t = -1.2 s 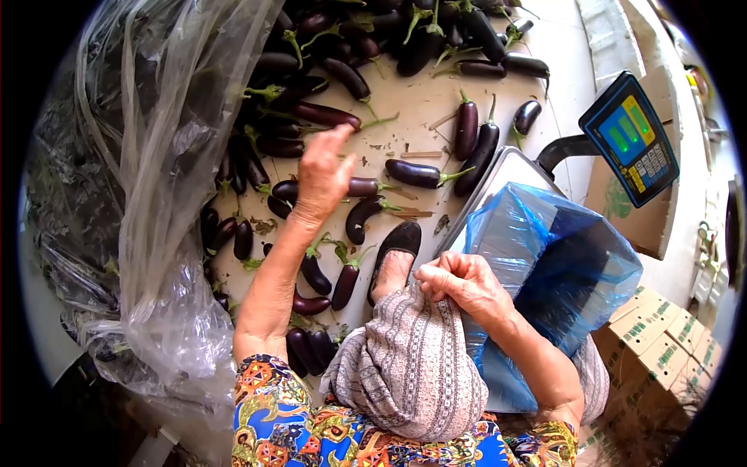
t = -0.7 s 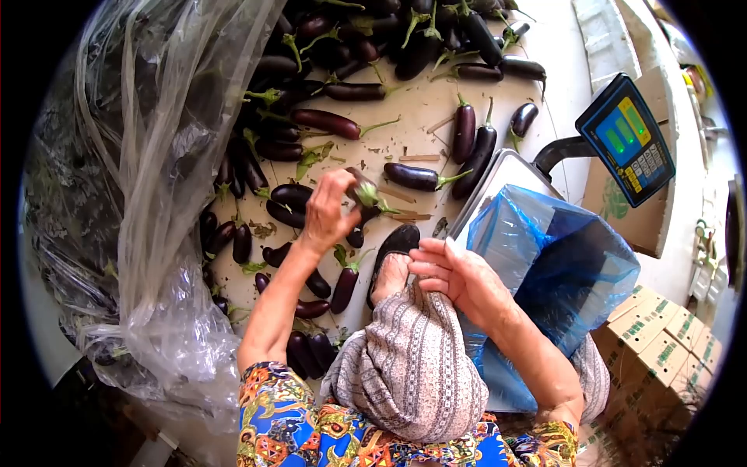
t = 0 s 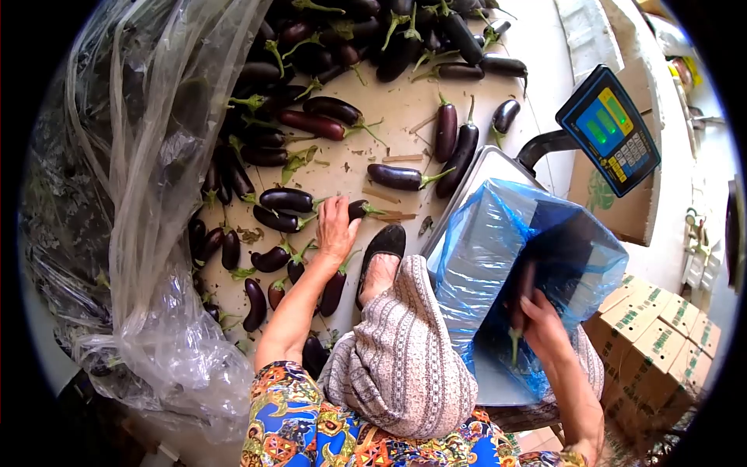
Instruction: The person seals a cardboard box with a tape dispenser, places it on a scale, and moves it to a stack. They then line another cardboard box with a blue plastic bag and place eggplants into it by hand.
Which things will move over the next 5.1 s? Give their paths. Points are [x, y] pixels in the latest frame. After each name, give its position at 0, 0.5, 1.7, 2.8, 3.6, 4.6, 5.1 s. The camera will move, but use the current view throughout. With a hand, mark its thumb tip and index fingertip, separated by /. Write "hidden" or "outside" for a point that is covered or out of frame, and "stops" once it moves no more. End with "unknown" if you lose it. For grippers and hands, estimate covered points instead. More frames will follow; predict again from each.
glossy dark eggplant with long stem: [396, 177] [414, 177] [594, 336] hidden hidden hidden hidden
curved dark eggplant: [354, 211] [354, 211] [354, 211] [470, 262] hidden hidden hidden
plump dark eggplant: [286, 200] [286, 200] [286, 200] [286, 200] [286, 200] [494, 266] hidden
left hand: [354, 219]/[349, 197] [389, 191]/[396, 166] [517, 290]/[563, 283] [447, 273]/[476, 224] [289, 255]/[283, 247] [474, 294]/[486, 278] [263, 233]/[257, 219]
right hand: [522, 297]/[518, 282] [480, 238]/[480, 222] [542, 299]/[515, 278] [558, 291]/[533, 252] [527, 243]/[531, 229] [534, 304]/[545, 250] [486, 295]/[500, 278]

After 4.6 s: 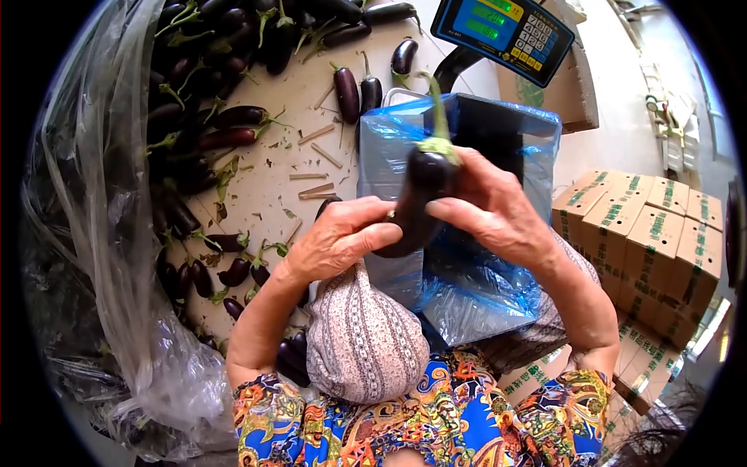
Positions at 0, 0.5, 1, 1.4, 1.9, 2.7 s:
short dark eggplant: [225, 243] [224, 242] [229, 216] [416, 205] hidden hidden
small oval dark eggplant: [202, 279] [202, 279] [202, 279] [202, 279] [202, 274] [194, 240]
left hand: [378, 228]/[391, 209] [218, 251]/[209, 241] [235, 214]/[228, 208] [348, 214]/[348, 162] [212, 279]/[195, 280] [196, 241]/[197, 243]
right hand: [437, 215]/[434, 155] [441, 233]/[452, 212] [433, 224]/[433, 211] [430, 234]/[437, 164] [461, 227]/[471, 196] [460, 227]/[464, 215]

